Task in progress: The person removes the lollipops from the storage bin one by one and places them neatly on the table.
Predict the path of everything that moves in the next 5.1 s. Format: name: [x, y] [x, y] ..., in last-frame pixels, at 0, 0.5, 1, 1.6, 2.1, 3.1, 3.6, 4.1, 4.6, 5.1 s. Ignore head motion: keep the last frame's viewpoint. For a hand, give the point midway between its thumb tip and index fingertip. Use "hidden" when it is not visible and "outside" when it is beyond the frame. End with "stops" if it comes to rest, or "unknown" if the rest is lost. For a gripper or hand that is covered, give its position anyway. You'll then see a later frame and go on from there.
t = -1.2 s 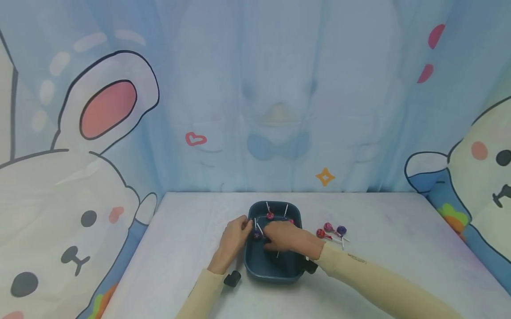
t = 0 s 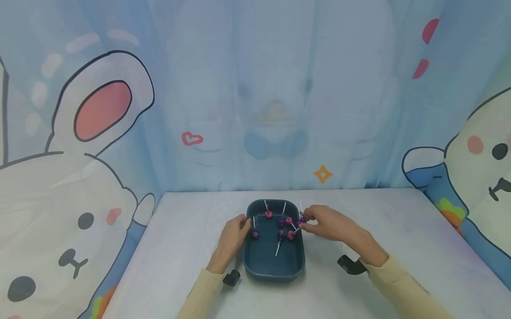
purple lollipop: [302, 221] [332, 230] [334, 239] stops
right hand: [315, 224] [341, 235] [346, 240] [345, 238] [342, 225] [306, 212] [291, 214] [277, 221] [270, 230] [269, 230]

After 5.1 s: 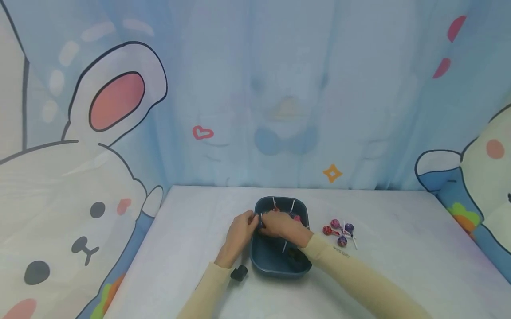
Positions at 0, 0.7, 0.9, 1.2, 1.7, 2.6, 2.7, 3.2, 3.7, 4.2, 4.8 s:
purple lollipop: [262, 229] [266, 225] [267, 223] [272, 220] [283, 215] [307, 214] [309, 215] [328, 216] [347, 227] [356, 234] [354, 242]
right hand: [277, 228] [282, 227] [283, 226] [286, 224] [295, 220] [321, 218] [323, 218] [340, 220] [358, 230] [367, 237] [367, 242]

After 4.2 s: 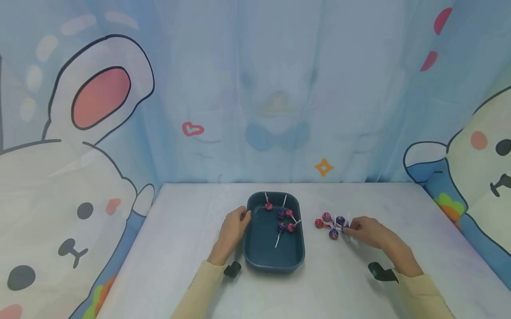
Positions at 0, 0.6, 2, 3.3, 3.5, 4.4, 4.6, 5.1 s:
right hand: [358, 230] [357, 234] [338, 203] [292, 199] [287, 202] [283, 207] [281, 207] [279, 207]

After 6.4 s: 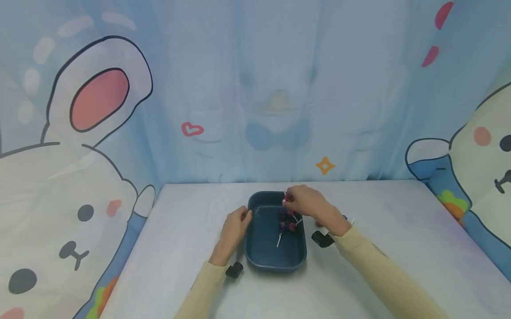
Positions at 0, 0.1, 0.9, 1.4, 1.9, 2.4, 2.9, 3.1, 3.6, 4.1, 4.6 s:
pink lollipop: [285, 202] [288, 202] [328, 210] [354, 220] [361, 231] [356, 234] stops
right hand: [299, 203] [302, 203] [339, 211] [362, 225] [372, 234] [367, 233] [367, 231] [367, 226] [354, 219] [335, 210] [309, 209]

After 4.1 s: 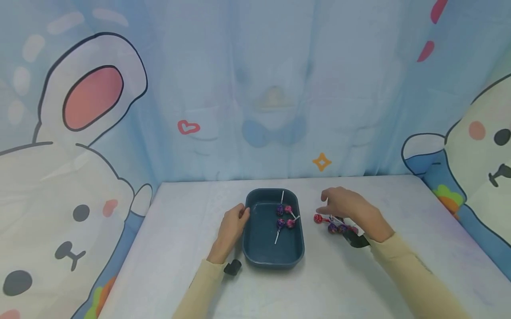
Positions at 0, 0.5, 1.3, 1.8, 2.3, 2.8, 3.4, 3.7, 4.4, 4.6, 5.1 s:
purple lollipop: [281, 222] [281, 222] [280, 225] [280, 224] [278, 222] [283, 215] [309, 212] [322, 213] [350, 211] [356, 212] [358, 214]
right hand: [332, 207] [307, 206] [294, 218] [293, 217] [294, 216] [299, 213] [322, 212] [335, 213] [359, 214] [366, 213] [370, 214]

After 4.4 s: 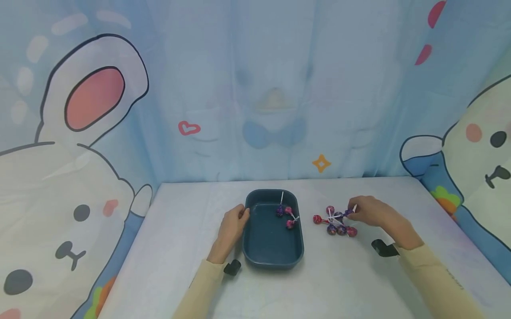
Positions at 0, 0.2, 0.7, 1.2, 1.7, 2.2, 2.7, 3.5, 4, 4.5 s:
right hand: [358, 214] [364, 213] [369, 214] [368, 214] [356, 202] [338, 198] [318, 197] [291, 204] stops

